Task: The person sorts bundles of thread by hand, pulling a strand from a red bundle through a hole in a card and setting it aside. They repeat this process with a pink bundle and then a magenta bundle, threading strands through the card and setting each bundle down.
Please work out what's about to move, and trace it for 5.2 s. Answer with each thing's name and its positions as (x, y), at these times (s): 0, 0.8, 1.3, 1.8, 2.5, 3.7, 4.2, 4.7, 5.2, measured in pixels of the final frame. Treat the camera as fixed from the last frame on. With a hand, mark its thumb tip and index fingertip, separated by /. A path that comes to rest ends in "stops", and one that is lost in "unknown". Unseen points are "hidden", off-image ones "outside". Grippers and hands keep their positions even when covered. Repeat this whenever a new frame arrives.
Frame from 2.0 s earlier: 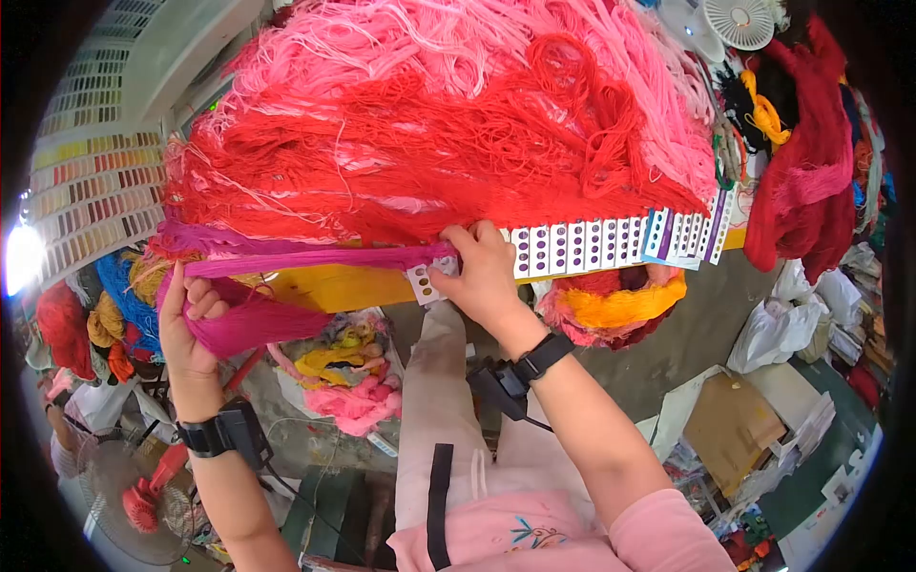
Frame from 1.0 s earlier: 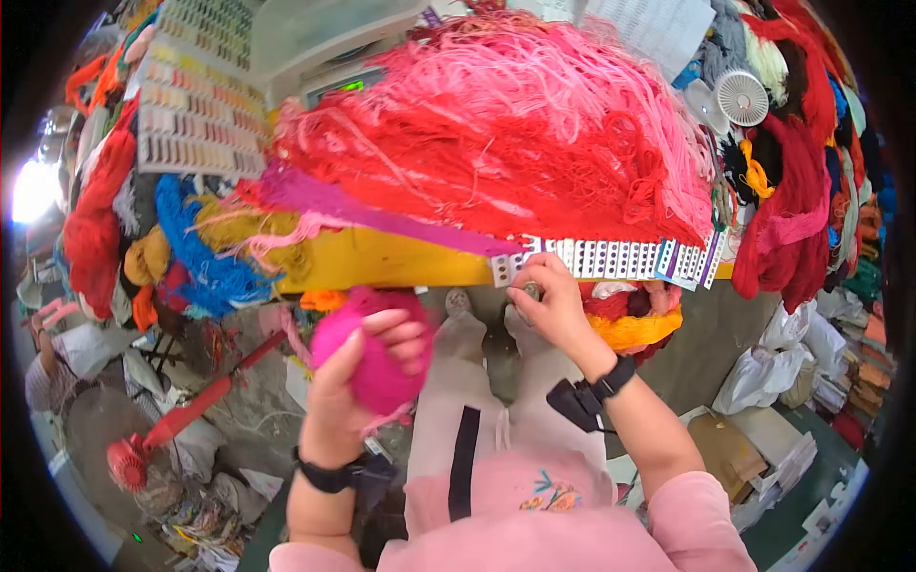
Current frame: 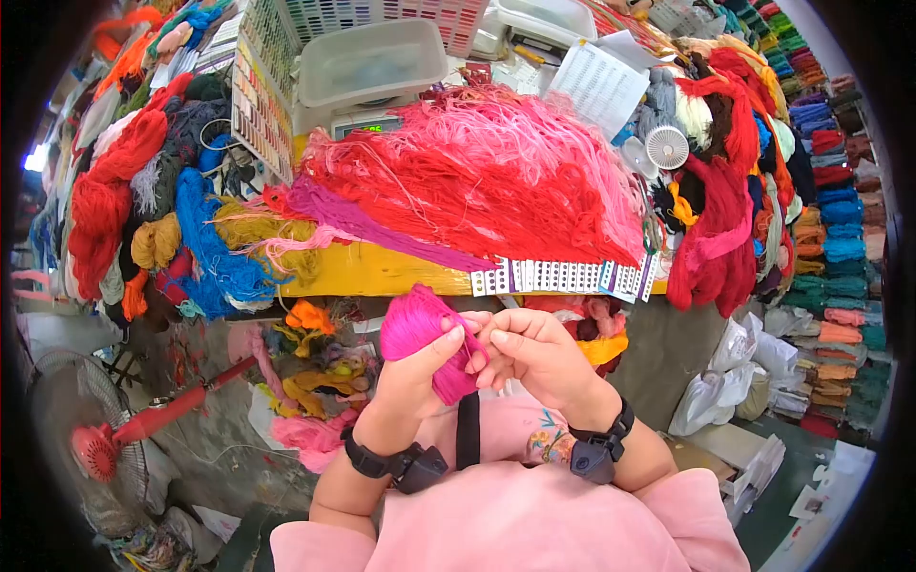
magenta thread bundle: (426, 337) (419, 349) (433, 351) (433, 358) (420, 370) (439, 367) (438, 362) (453, 327) (326, 327)
length of magenta strands: hidden hidden hidden hidden hidden hidden hidden (528, 346) (645, 254)
left hand: (456, 331)/(482, 314) (434, 331)/(464, 319) (426, 329)/(473, 309) (456, 347)/(471, 324) (441, 355)/(456, 342) (433, 338)/(473, 336) (425, 338)/(473, 325) (471, 318)/(471, 342) (243, 312)/(244, 313)
right hand: (497, 334)/(479, 340) (479, 344)/(466, 350) (471, 345)/(461, 341) (482, 355)/(477, 354) (492, 368)/(479, 366) (508, 359)/(495, 357) (472, 354)/(465, 353) (573, 350)/(571, 354) (729, 231)/(728, 233)

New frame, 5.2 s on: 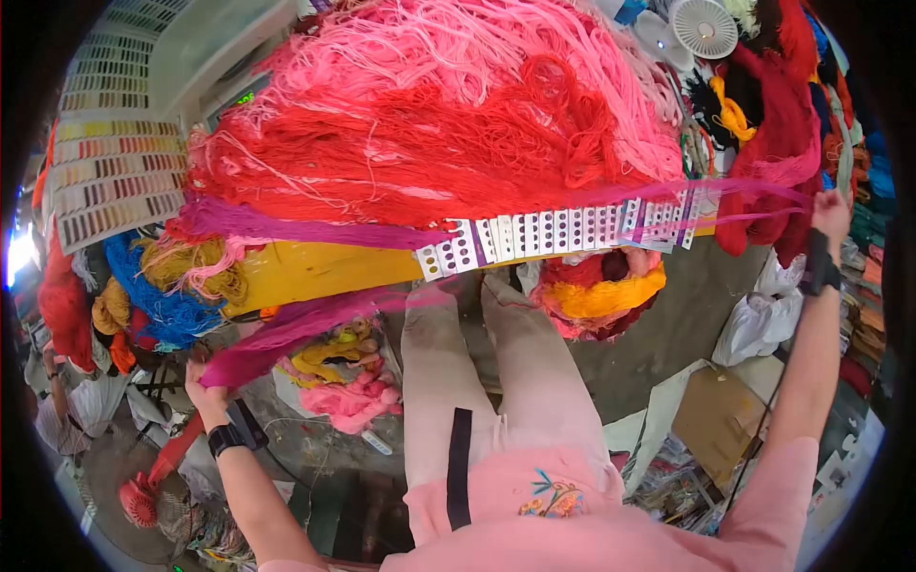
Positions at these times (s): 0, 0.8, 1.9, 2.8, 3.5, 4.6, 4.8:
magenta thread bundle: (279, 337) (436, 245) (425, 249) (281, 404) (270, 501) (284, 530) (279, 519)
length of magenta strands: (687, 190) (586, 187) (583, 195) (240, 281) hidden hidden hidden
white card with holes: (465, 247) (479, 248) (484, 248) (458, 261) (458, 261) hidden hidden
left hand: (192, 354)/(191, 357) (472, 240)/(474, 242) (452, 244)/(453, 243) (261, 406)/(309, 362) (262, 499)/(318, 478) (259, 516)/(305, 507) (274, 516)/(302, 501)
right hand: (810, 171)/(810, 176) (490, 250)/(489, 226) (483, 248)/(486, 223) (368, 379)/(370, 368) (311, 523)/(305, 515) (313, 543)/(300, 535) (319, 551)/(301, 541)

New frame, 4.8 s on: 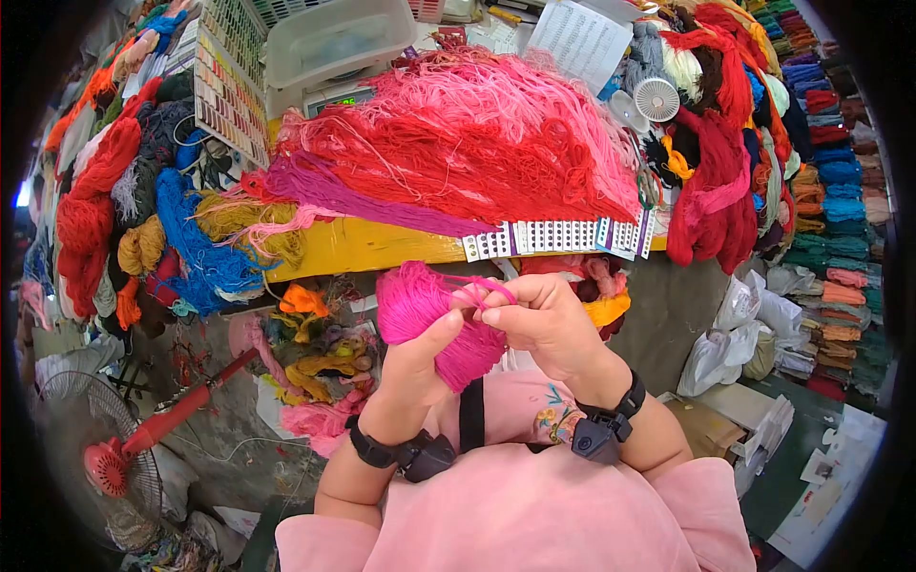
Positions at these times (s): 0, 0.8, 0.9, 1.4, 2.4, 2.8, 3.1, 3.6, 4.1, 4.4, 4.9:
magenta thread bundle: (435, 320) (441, 327) (439, 328) (428, 330) (453, 328) (451, 323) (449, 313) (391, 274) (336, 291) (485, 224) (488, 232)
length of magenta strands: hidden hidden hidden hidden hidden hidden (511, 287) (598, 239) (674, 214) (606, 192) (592, 200)
left hand: (439, 307)/(471, 286) (434, 306)/(488, 286) (433, 308)/(486, 287) (456, 316)/(473, 300) (440, 310)/(490, 291) (476, 315)/(491, 289) (466, 300)/(490, 284) (317, 255)/(311, 272) (263, 274)/(277, 271) (497, 212)/(499, 217) (509, 234)/(509, 238)
right hand: (488, 315)/(475, 308) (482, 331)/(474, 330) (479, 334)/(473, 335) (487, 318)/(478, 324) (484, 331)/(474, 324) (495, 316)/(481, 302) (522, 315)/(518, 315) (642, 243)/(635, 239) (739, 190)/(735, 188) (553, 217)/(552, 217) (523, 241)/(526, 225)

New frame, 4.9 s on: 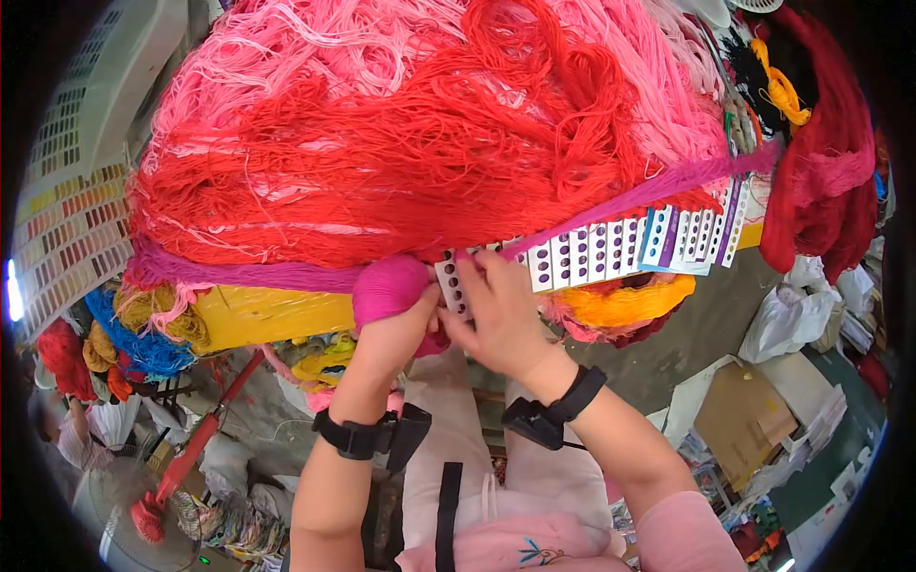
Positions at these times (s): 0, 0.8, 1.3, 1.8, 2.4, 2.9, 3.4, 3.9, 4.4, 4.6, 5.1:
magenta thread bundle: (392, 293) (369, 314) (323, 330) (168, 449) outside outside outside outside outside outside outside
length of magenta strands: (630, 200) (599, 222) (521, 245) (220, 319) hidden hidden hidden hidden hidden hidden hidden
white card with holes: (452, 286) (456, 288) (456, 290) (438, 300) outside hidden hidden hidden hidden hidden hidden
left hand: (439, 287)/(440, 294) (387, 294)/(402, 285) (286, 304)/(300, 313) (136, 437)/(155, 414) outside outside outside outside outside outside outside
right hand: (466, 303)/(468, 270) (469, 294)/(465, 267) (447, 295)/(456, 260) (437, 313)/(444, 278) outside outside outside outside outside outside outside

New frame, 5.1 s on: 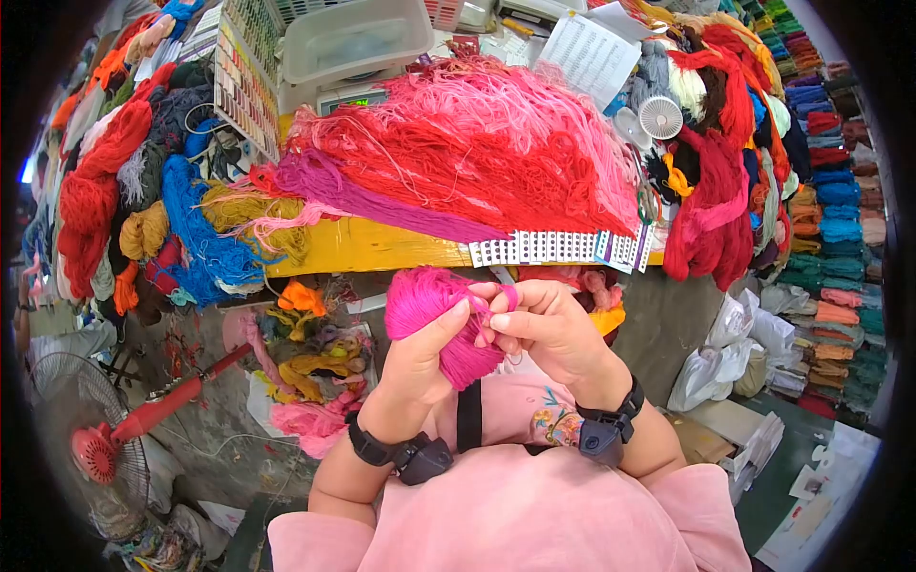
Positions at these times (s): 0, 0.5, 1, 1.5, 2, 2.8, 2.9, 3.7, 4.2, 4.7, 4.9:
magenta thread bundle: (439, 322) (433, 325) (439, 326) (443, 331) (451, 332) (443, 334) (446, 334) (342, 300) (493, 240) (505, 236) (505, 238)
length of magenta strands: hidden hidden hidden hidden hidden hidden hidden (585, 236) (610, 210) (594, 220) (593, 219)
left hand: (461, 303)/(483, 292) (466, 314)/(478, 298) (464, 309)/(482, 291) (437, 301)/(481, 294) (444, 303)/(496, 290) (467, 316)/(478, 304) (467, 316)/(477, 303) (280, 293)/(276, 297) (511, 237)/(512, 239) (524, 238)/(525, 246) (524, 239)/(526, 246)
right hand: (498, 319)/(490, 317) (491, 319)/(484, 320) (505, 301)/(485, 296) (513, 310)/(493, 303) (494, 326)/(486, 321) (491, 331)/(483, 326) (491, 333)/(483, 328) (690, 215)/(689, 217) (556, 231)/(557, 228) (536, 251)/(538, 232) (538, 249)/(538, 235)

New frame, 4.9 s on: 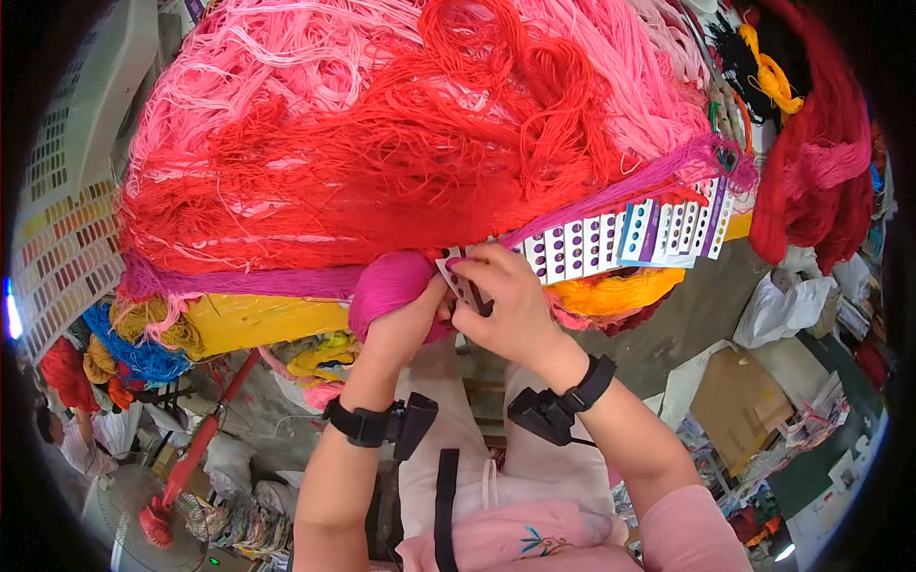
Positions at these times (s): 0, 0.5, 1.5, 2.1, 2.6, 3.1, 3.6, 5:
magenta thread bundle: (392, 290) (359, 315) (168, 414) outside outside outside outside outside
length of magenta strands: (608, 194) (589, 214) (243, 299) hidden hidden hidden hidden hidden
white card with holes: (459, 282) (451, 283) (432, 293) outside hidden hidden hidden hidden
left hand: (440, 276)/(446, 291) (382, 298)/(398, 281) (117, 389)/(125, 375) outside/(197, 561) outside outside outside outside
right hand: (463, 305)/(461, 271) (467, 293)/(464, 265) (429, 299)/(438, 262) outside outside outside outside outside

